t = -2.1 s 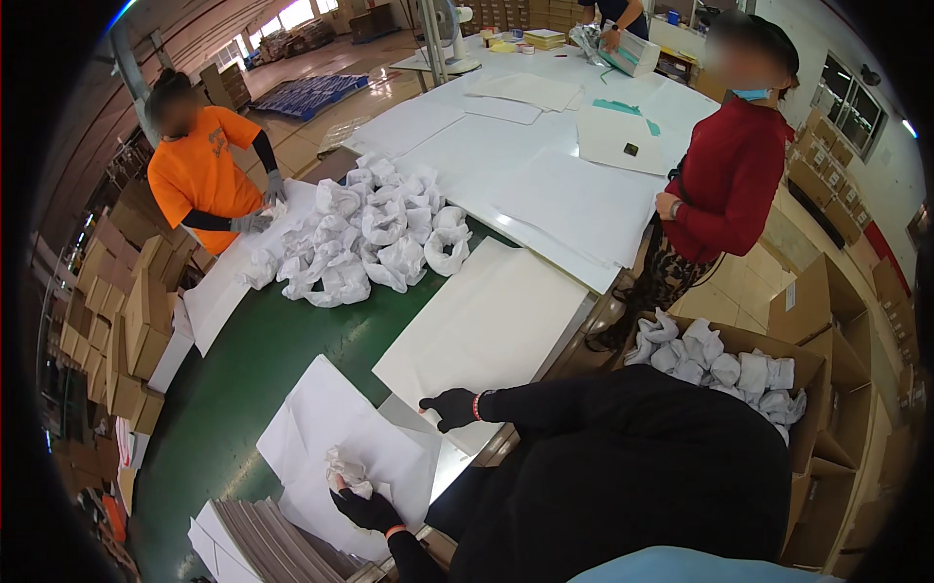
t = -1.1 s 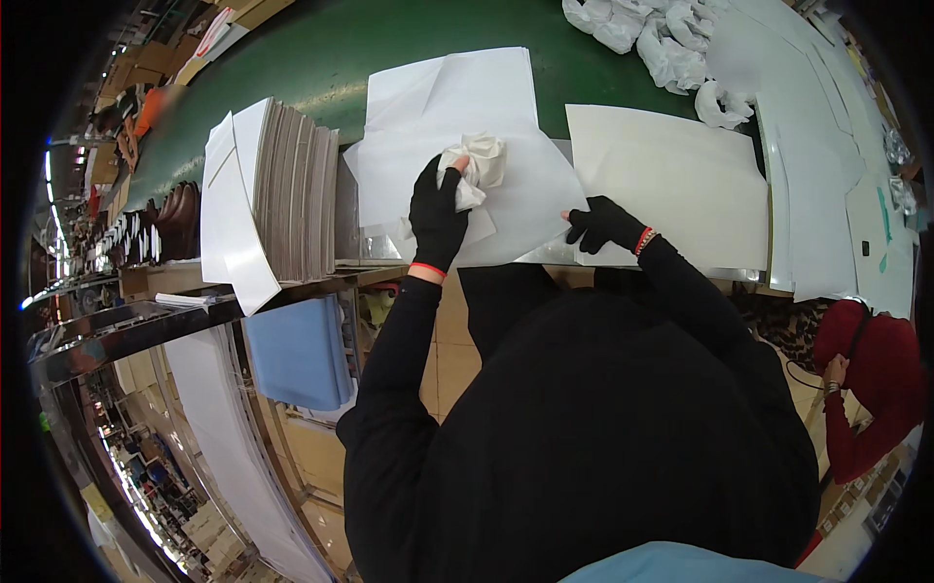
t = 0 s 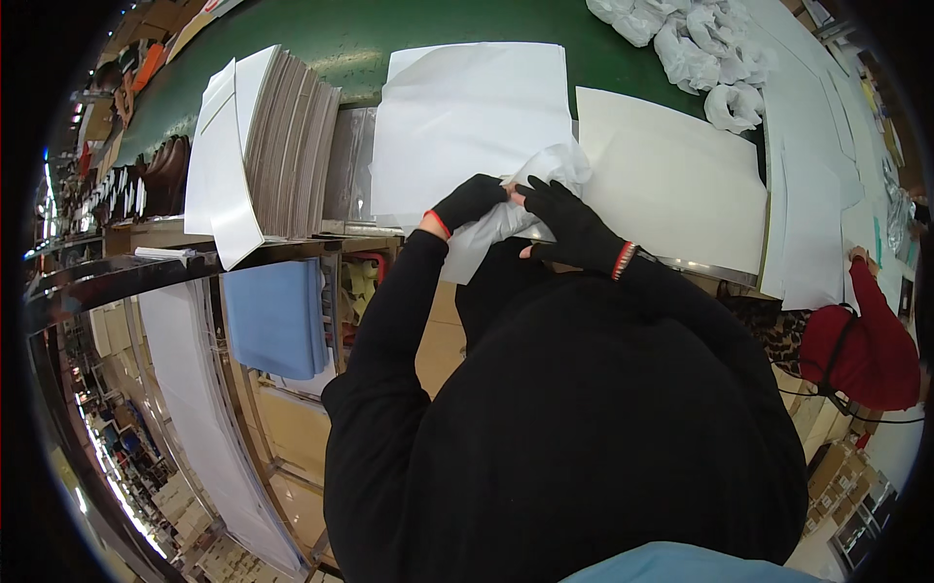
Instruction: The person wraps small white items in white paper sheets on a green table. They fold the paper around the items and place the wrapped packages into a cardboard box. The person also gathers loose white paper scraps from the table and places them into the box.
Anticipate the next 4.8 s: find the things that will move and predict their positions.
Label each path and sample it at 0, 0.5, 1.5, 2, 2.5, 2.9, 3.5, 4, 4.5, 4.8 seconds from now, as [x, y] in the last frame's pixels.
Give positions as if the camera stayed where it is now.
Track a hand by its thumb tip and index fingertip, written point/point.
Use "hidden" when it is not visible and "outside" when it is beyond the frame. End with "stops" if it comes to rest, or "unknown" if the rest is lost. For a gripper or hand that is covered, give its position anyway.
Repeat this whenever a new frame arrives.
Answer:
white wrapping paper sheet: [518, 204] [497, 212] [490, 185] [503, 173] [513, 147] [507, 155] [569, 224] [577, 228] stops
left hand: [510, 187]/[507, 202] [455, 204]/[443, 185] [477, 179]/[462, 171] [502, 193]/[486, 158] [473, 160]/[477, 143] [513, 187]/[500, 100] [550, 174]/[540, 142] [569, 215]/[553, 178] [551, 198]/[543, 181] [537, 188]/[534, 171]
right hand: [529, 252]/[516, 196] [526, 237]/[515, 198] [528, 160]/[523, 110] [541, 172]/[512, 142] [536, 173]/[521, 167] [546, 212]/[537, 162] [576, 264]/[575, 180] [583, 276]/[571, 224] [589, 274]/[592, 245] [598, 280]/[596, 245]

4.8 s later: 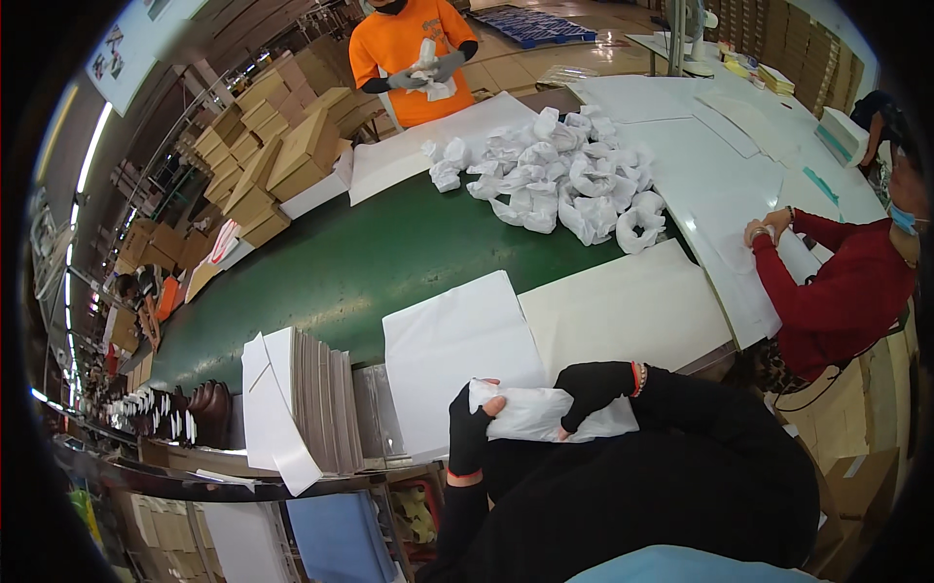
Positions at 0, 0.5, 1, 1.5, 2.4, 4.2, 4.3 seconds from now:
white wrapping paper sheet: [537, 412] [564, 427] [525, 385] [524, 375] [526, 399] [520, 390] [516, 386]
left hand: [499, 399]/[497, 385] [522, 439]/[532, 393] [506, 411]/[493, 378] [528, 401]/[514, 379] [498, 399]/[513, 394] [517, 389]/[515, 361] [505, 381]/[504, 358]
right hand: [566, 440]/[563, 415] [611, 439]/[585, 432] [567, 364]/[563, 336] [536, 396]/[531, 351] [535, 425]/[537, 392] [523, 387]/[521, 335] [520, 402]/[515, 343]

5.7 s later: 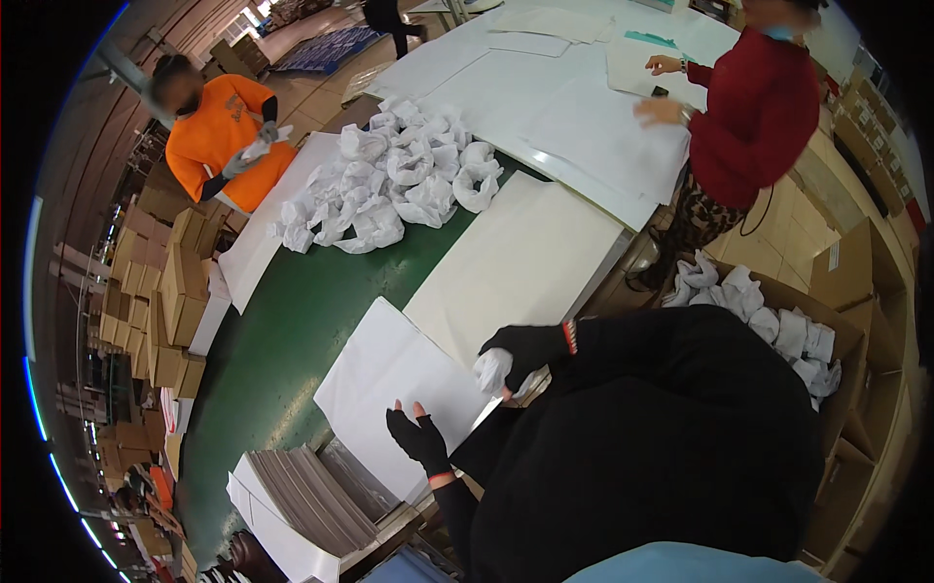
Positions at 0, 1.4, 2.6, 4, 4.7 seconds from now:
open cardboard box: [759, 332] [741, 360] [742, 349] [668, 295] [668, 295]
left hand: [415, 406]/[396, 404] [420, 418]/[392, 415] [425, 417]/[396, 413] [431, 429]/[402, 422] [337, 277]/[309, 279]
right hand: [512, 396]/[489, 376] [827, 321]/[830, 320] [725, 306]/[723, 303] [529, 303]/[516, 260] [489, 203]/[491, 147]

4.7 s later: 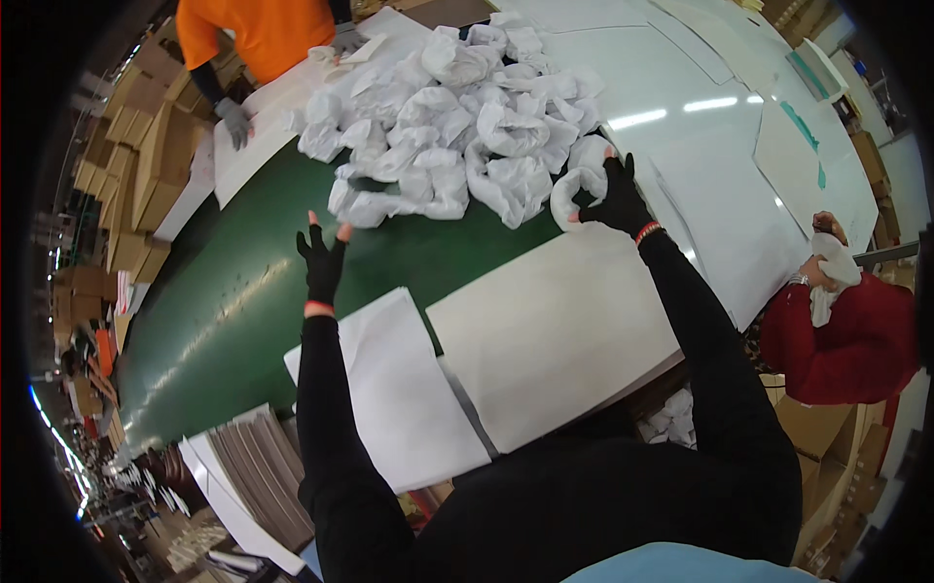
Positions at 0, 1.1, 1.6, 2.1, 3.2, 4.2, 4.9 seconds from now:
bunch of white paper bundles: [479, 178] [470, 184] [439, 212] [473, 229] [728, 484] [722, 463] hidden
left hand: [347, 229]/[309, 214] [426, 177]/[407, 160] [423, 222]/[397, 205] [465, 242]/[424, 200] [736, 472]/[746, 435] [663, 474]/[683, 427] [335, 181]/[302, 177]
right hand: [576, 219]/[610, 150] [451, 224]/[451, 194] [436, 255]/[434, 216] [469, 307]/[463, 249] [710, 504]/[732, 491] [723, 510]/[756, 485] [610, 112]/[636, 97]

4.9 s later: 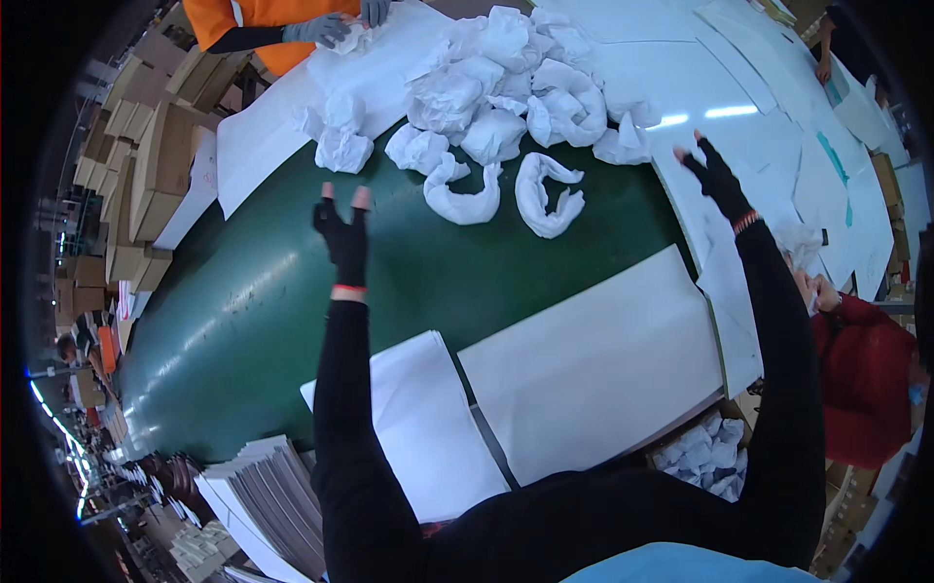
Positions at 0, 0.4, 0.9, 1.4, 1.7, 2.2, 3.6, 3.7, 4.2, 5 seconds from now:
bunch of white paper bundles: [518, 109] [518, 109] [503, 118] [518, 126] [529, 150] [533, 151] [724, 518] [724, 515] [723, 508] hidden
left hand: [364, 197]/[325, 188] [341, 104]/[332, 113] [394, 131]/[374, 123] [463, 94]/[446, 98] [509, 138]/[487, 123] [514, 144]/[497, 124] [670, 560]/[688, 541] [675, 560]/[693, 540] [660, 541]/[687, 518] [411, 255]/[363, 208]
right hand: [676, 154]/[699, 135] [609, 114]/[624, 104] [596, 155]/[621, 114] [607, 162]/[609, 154] [570, 166]/[581, 159] [557, 182]/[580, 149] [703, 533]/[738, 533] [695, 531]/[734, 529] [713, 537]/[750, 536] [626, 314]/[639, 232]

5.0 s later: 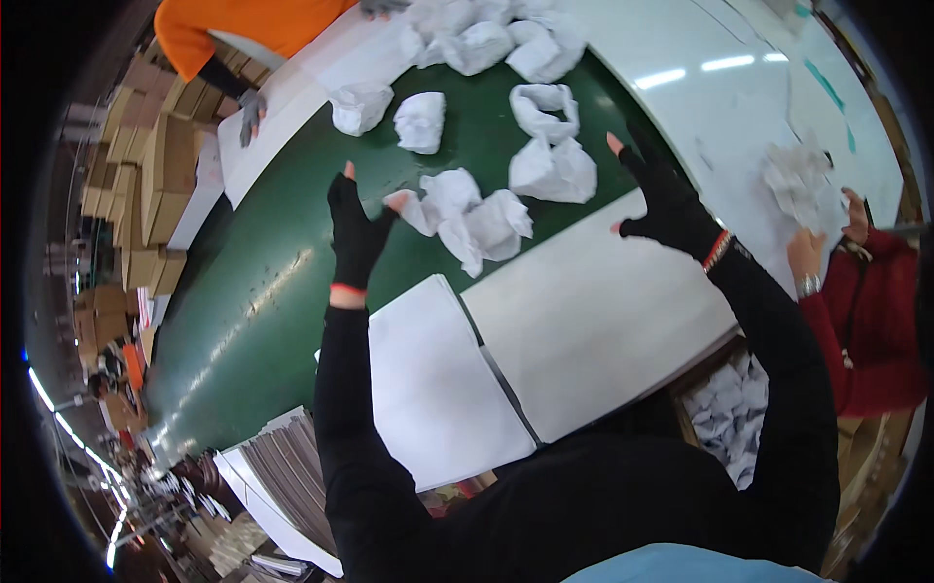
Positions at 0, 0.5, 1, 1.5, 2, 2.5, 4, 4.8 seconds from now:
bunch of white paper bundles: [482, 182] [473, 187] [493, 172] [481, 236] [487, 274] [724, 431] stops
left hand: [401, 201]/[350, 163] [376, 127]/[350, 124] [450, 142]/[446, 124] [418, 216]/[422, 206] [478, 231]/[462, 199] [740, 424]/[761, 391] [707, 405]/[713, 385] [689, 412]/[699, 394]
right hand: [622, 227]/[613, 136] [580, 181]/[561, 119] [563, 208]/[555, 152] [542, 261]/[518, 203] [569, 313]/[546, 225] [754, 483]/[783, 438] [697, 433]/[716, 408] [701, 453]/[717, 422]

